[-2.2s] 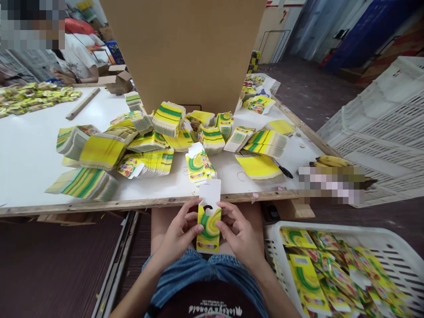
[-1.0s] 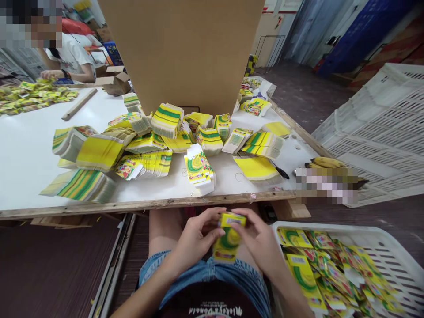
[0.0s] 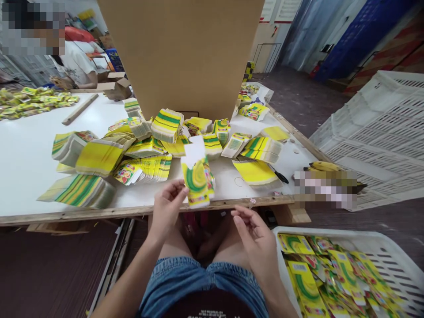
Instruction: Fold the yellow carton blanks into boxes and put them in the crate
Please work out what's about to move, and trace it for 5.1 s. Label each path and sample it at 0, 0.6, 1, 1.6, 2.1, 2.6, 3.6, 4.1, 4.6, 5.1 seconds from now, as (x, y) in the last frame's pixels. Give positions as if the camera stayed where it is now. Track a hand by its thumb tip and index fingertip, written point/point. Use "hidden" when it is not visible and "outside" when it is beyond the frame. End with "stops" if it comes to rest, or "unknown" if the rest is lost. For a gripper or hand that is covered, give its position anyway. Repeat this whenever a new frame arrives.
yellow carton: (197, 180) (209, 225) (208, 225) (210, 245) (212, 246) (217, 247) hidden hidden hidden hidden
yellow carton: hidden (197, 173) (197, 173) (197, 173) (197, 173) (197, 173) (205, 181) (200, 216) (206, 219) (208, 254)
left hand: (191, 189)/(187, 184) (205, 223)/(216, 210) (203, 218)/(210, 210) (210, 240)/(208, 218) (213, 242)/(212, 221) (219, 243)/(217, 220) (204, 202)/(209, 190) (194, 211)/(209, 204) (205, 215)/(194, 199) (206, 244)/(203, 225)
right hand: (233, 218)/(232, 209) (216, 226)/(216, 221) (213, 227)/(213, 229) (219, 230)/(214, 221) (227, 222)/(226, 215) (217, 228)/(216, 218) (217, 188)/(220, 188) (213, 218)/(213, 217) (210, 221)/(209, 221) (220, 227)/(217, 226)

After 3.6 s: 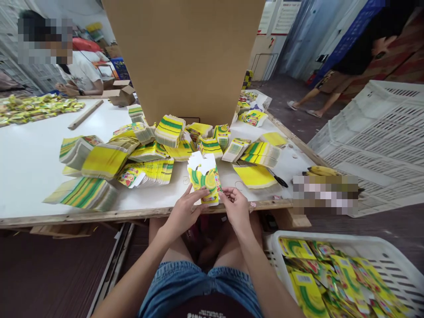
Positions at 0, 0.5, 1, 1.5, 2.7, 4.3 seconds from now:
yellow carton: (207, 183) (204, 215) (209, 219) (211, 250) (219, 243) hidden
left hand: (206, 204)/(210, 192) (198, 212)/(211, 206) (207, 217)/(197, 201) (208, 244)/(205, 226) (219, 239)/(219, 219) (207, 201)/(204, 180)
right hand: (219, 191)/(221, 191) (215, 219)/(215, 219) (212, 223)/(211, 224) (222, 228)/(219, 228) (222, 235)/(221, 221) (279, 238)/(280, 233)

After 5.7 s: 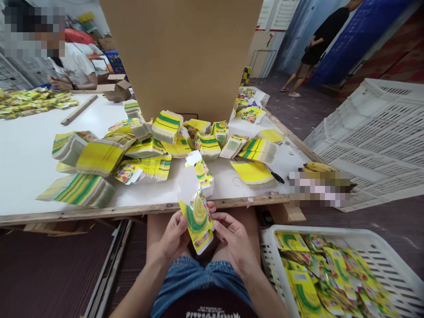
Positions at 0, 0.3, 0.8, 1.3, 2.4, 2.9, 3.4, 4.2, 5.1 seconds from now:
yellow carton: (198, 222) (200, 220) (205, 227) (208, 241) (282, 232) hidden hidden hidden hidden
yellow carton: (201, 173) (201, 173) (201, 173) (201, 173) (201, 173) (211, 182) (215, 202) (207, 213) (207, 233)
left hand: (187, 216)/(205, 204) (197, 212)/(202, 210) (202, 226)/(197, 203) (207, 236)/(205, 210) (212, 208)/(209, 186) (203, 204)/(217, 198) (201, 207)/(203, 192) (205, 213)/(193, 194) (209, 232)/(208, 210)
right hand: (213, 220)/(211, 216) (206, 223)/(206, 226) (214, 221)/(214, 203) (220, 216)/(216, 204) (272, 218)/(272, 211) (230, 202)/(226, 199) (230, 207)/(228, 200) (214, 219)/(216, 214) (223, 220)/(215, 214)

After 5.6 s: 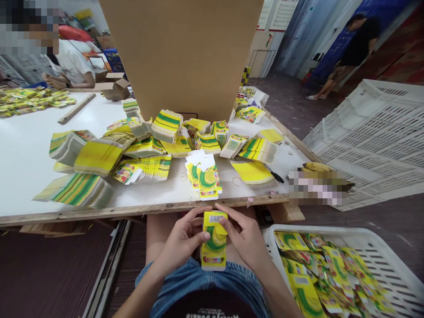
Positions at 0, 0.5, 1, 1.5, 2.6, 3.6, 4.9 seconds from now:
yellow carton: (208, 179) (207, 181) (218, 185) (208, 210) (210, 231) (211, 233) hidden
left hand: (214, 235)/(213, 209) (207, 199)/(206, 181) (202, 191)/(201, 176) (204, 208)/(213, 196) (208, 226)/(206, 206) (210, 228)/(210, 208) (212, 201)/(211, 179)
right hand: (216, 219)/(212, 206) (275, 220)/(271, 216) (228, 193)/(230, 187) (217, 216)/(215, 209) (221, 218)/(217, 205) (217, 222)/(215, 210) (223, 188)/(223, 186)

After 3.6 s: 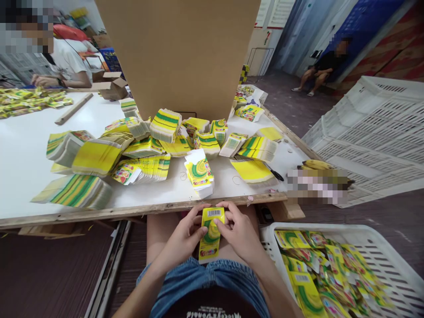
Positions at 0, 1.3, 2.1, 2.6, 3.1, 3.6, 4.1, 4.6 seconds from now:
yellow carton: (199, 171) (201, 175) (199, 207) (202, 210) (202, 221) (203, 233) (206, 231) (219, 231)
left hand: (211, 227)/(210, 207) (213, 201)/(211, 178) (192, 196)/(204, 192) (198, 198)/(202, 193) (200, 217)/(195, 190) (202, 228)/(197, 197) (208, 225)/(208, 205) (219, 227)/(217, 206)
right hand: (218, 221)/(215, 209) (223, 187)/(223, 185) (211, 209)/(212, 206) (208, 211)/(209, 216) (212, 215)/(215, 194) (215, 210)/(216, 195) (212, 219)/(213, 207) (221, 213)/(217, 202)

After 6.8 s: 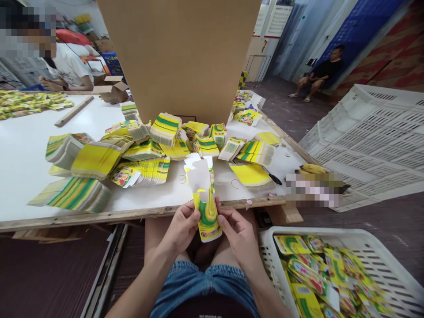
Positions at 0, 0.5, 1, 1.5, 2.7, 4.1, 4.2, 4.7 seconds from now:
yellow carton: (207, 213) (203, 213) (207, 229) (211, 244) (213, 237) hidden hidden hidden
yellow carton: hidden hidden (201, 178) (201, 178) (201, 178) (203, 181) (203, 182) (230, 196)
left hand: (202, 213)/(210, 205) (204, 210)/(190, 194) (202, 223)/(198, 198) (208, 237)/(204, 202) (212, 231)/(212, 208) (208, 205)/(207, 184) (203, 199)/(207, 187) (214, 230)/(231, 222)
right hand: (218, 216)/(215, 213) (212, 219)/(211, 226) (216, 222)/(216, 199) (223, 216)/(223, 203) (221, 219)/(217, 210) (292, 225)/(293, 222) (276, 225)/(274, 222) (236, 209)/(236, 206)

